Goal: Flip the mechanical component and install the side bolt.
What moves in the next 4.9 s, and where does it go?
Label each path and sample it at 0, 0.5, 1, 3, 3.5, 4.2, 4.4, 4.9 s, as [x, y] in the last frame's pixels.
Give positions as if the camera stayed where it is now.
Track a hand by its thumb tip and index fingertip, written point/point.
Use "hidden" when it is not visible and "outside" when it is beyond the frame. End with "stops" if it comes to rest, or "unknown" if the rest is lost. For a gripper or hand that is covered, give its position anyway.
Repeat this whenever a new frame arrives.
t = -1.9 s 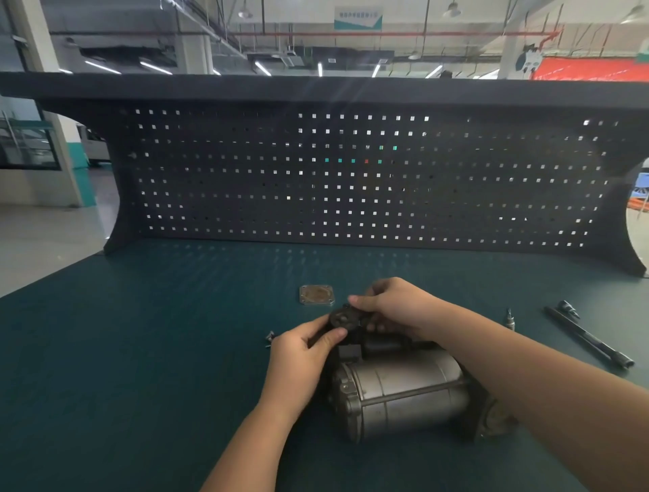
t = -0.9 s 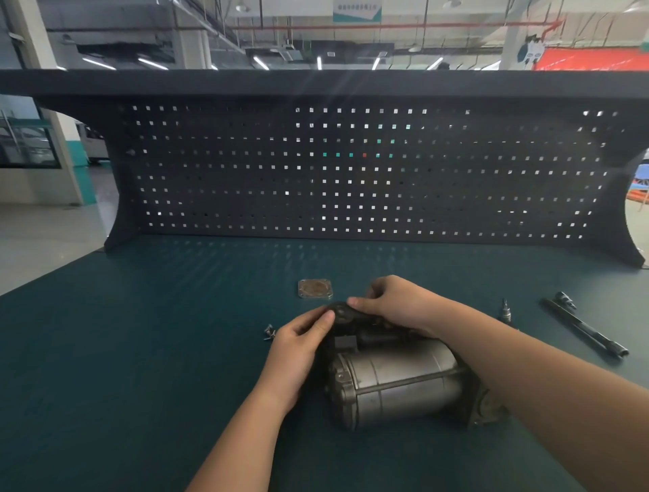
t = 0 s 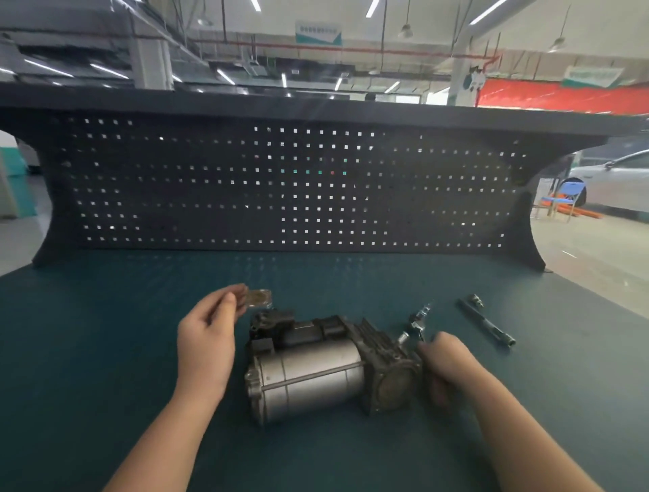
red-handled ratchet wrench: [430, 363] [447, 310] [470, 353] hidden [455, 373] [452, 367] [457, 355] [429, 360]
chrome bit socket: [423, 312] [428, 298] [435, 277] [413, 316] stops
chrome bit socket: [476, 300] [476, 300] [476, 300] [455, 268] [415, 284] [412, 285] [432, 286] [419, 291]
left hand: [230, 297]/[246, 288] [407, 260]/[409, 270] [427, 277]/[435, 278] [457, 266]/[460, 270] [407, 289]/[415, 285] [384, 267]/[389, 265] [212, 287]/[225, 282] [195, 343]/[210, 332]
right hand: [423, 347]/[434, 360] [420, 302]/[420, 307] [449, 273]/[434, 305] unknown

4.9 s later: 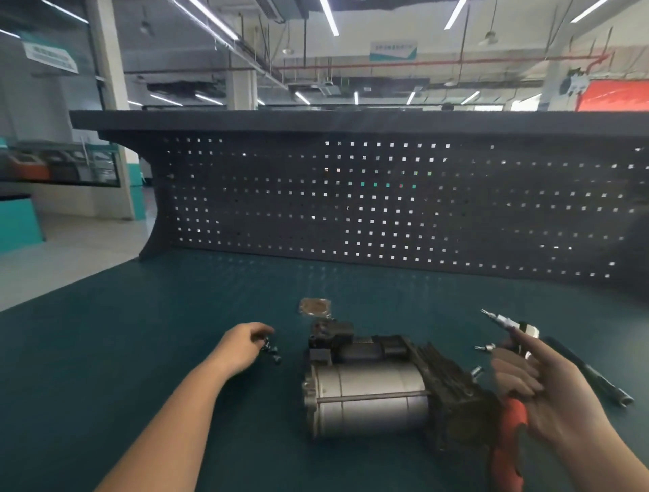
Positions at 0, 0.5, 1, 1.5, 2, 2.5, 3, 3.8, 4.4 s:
red-handled ratchet wrench: [514, 404] [427, 364] [398, 333] [404, 338] [329, 303] [330, 303] [334, 303] [366, 381] [377, 309]
chrome bit socket: [500, 320] [363, 289] [333, 298] [335, 298] [309, 314] [311, 315] [315, 316] hidden hidden
small steel bolt: hidden [271, 348] [292, 338] [319, 325] [316, 334] [315, 333] [316, 333] hidden hidden
left hand: [258, 343]/[272, 334] [268, 346]/[275, 344] [314, 315]/[320, 308] [313, 330]/[320, 322] [312, 339]/[318, 331] [312, 339]/[315, 329] [313, 340]/[317, 328] [318, 318]/[322, 305] [317, 311]/[321, 299]
right hand: [501, 326]/[502, 340] [374, 303]/[383, 304] [343, 302]/[354, 287] [344, 304]/[354, 288] [323, 323]/[324, 301] [326, 324]/[327, 302] [328, 322]/[327, 295] [330, 334]/[322, 326] [365, 327]/[382, 319]

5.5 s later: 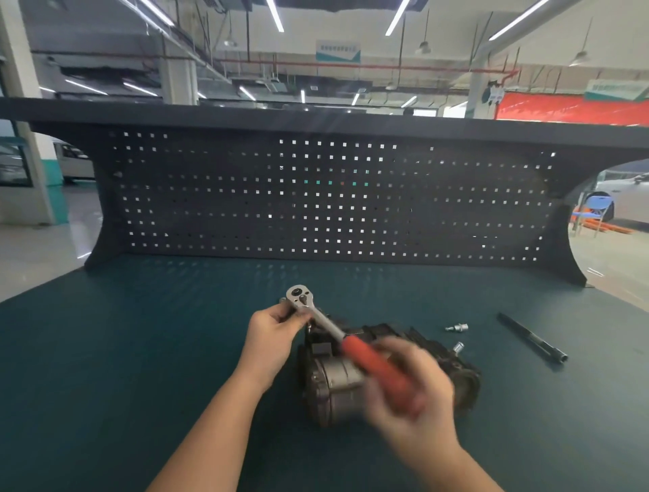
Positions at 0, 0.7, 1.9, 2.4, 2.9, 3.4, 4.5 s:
silver and black compressor assembly: [360, 375] [360, 375] [449, 362] [408, 367] [400, 376] [391, 366] [391, 366]
red-handled ratchet wrench: [350, 345] [371, 338] [525, 337] [536, 338] [550, 329] [535, 350] [531, 318]
chrome bit socket: hidden [308, 317] [439, 336] [451, 341] [468, 340] hidden hidden
left hand: [308, 310]/[316, 303] [329, 327]/[337, 322] [403, 298]/[399, 307] [355, 323]/[355, 310] [345, 342]/[334, 333] [473, 323]/[468, 341] [471, 321]/[471, 335]
right hand: [363, 370]/[370, 340] [367, 339]/[361, 328] [500, 316]/[521, 339] [521, 311]/[532, 337] [514, 296]/[537, 339] [498, 316]/[509, 350] [516, 305]/[494, 300]

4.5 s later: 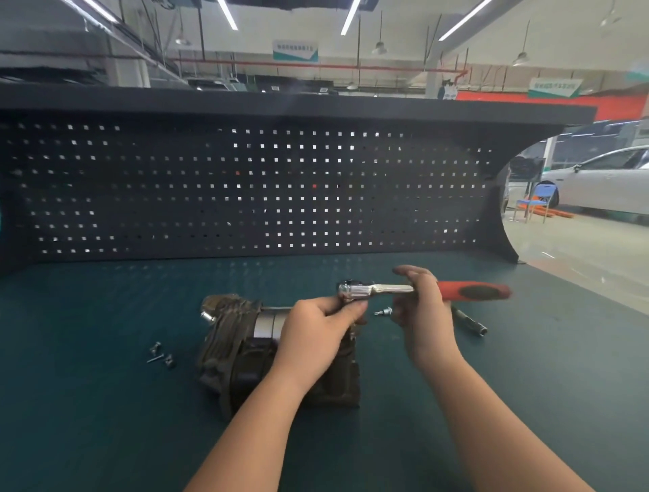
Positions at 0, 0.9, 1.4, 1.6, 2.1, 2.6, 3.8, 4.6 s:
red-handled ratchet wrench: [428, 290] [376, 335] [423, 318] [384, 338] [375, 336] [385, 328] [289, 384] [447, 295]
left hand: [368, 298]/[370, 313] [365, 302]/[363, 328] [373, 306]/[371, 308] [357, 303]/[364, 326] [353, 294]/[363, 324] [355, 292]/[363, 319] [324, 316]/[332, 360] [346, 309]/[355, 300]
right hand: [413, 277]/[394, 274] [358, 297]/[338, 264] [395, 298]/[391, 249] [356, 297]/[338, 270] [353, 283]/[337, 259] [352, 281]/[358, 316] [271, 318]/[285, 351] [409, 262]/[414, 286]

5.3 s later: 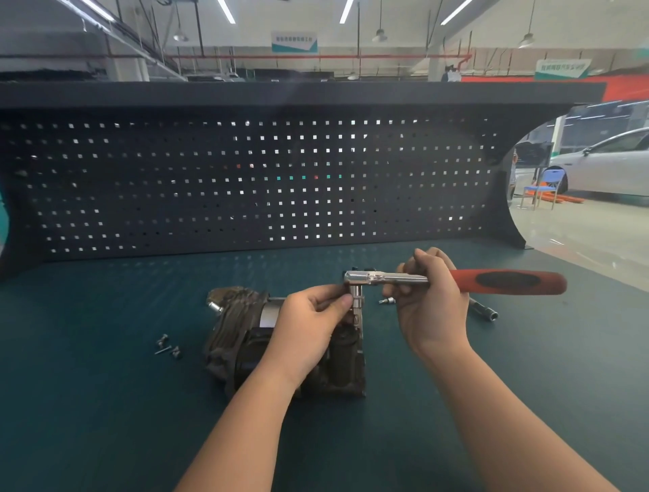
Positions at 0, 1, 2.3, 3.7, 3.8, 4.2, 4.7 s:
red-handled ratchet wrench: [452, 281] [442, 302] [451, 291] [397, 304] [448, 293] [377, 310] [426, 284]
left hand: [352, 296]/[360, 282] [378, 300]/[372, 294] [374, 295]/[368, 298] [363, 298]/[363, 323] [368, 292]/[372, 307] [351, 287]/[367, 307] [361, 297]/[359, 311]
right hand: [411, 252]/[423, 274] [418, 258]/[418, 256] [416, 276]/[435, 222] [367, 272]/[345, 246] [408, 259]/[394, 247] [355, 274]/[342, 252] [391, 270]/[371, 243]

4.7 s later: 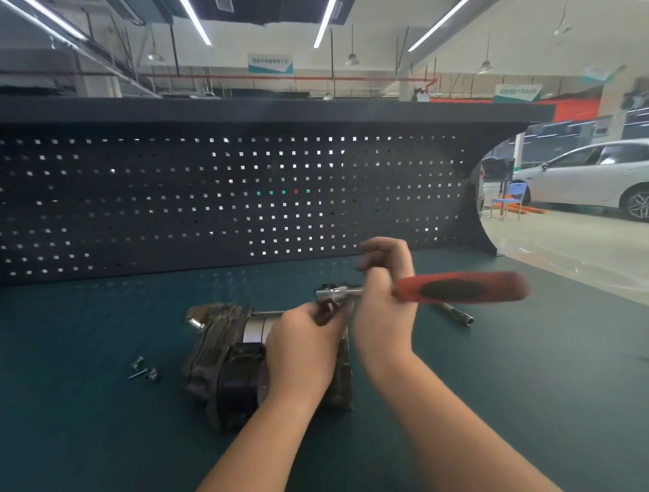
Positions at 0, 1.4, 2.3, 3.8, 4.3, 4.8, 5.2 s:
red-handled ratchet wrench: [409, 289] [421, 294] [317, 342] [426, 283] [429, 300] [373, 314] [424, 278]
chrome bit socket: hidden [337, 305] hidden [335, 306] [338, 307] [345, 319] [351, 327]
left hand: [345, 306]/[344, 320] [357, 303]/[355, 313] [337, 304]/[338, 331] [352, 303]/[355, 320] [354, 303]/[355, 323] [346, 317]/[348, 337] [327, 286]/[334, 333]
right hand: [375, 277]/[354, 251] [384, 270]/[387, 247] [303, 280]/[291, 278] [389, 271]/[375, 249] [388, 273]/[367, 252] [334, 279]/[308, 257] [388, 271]/[366, 258]

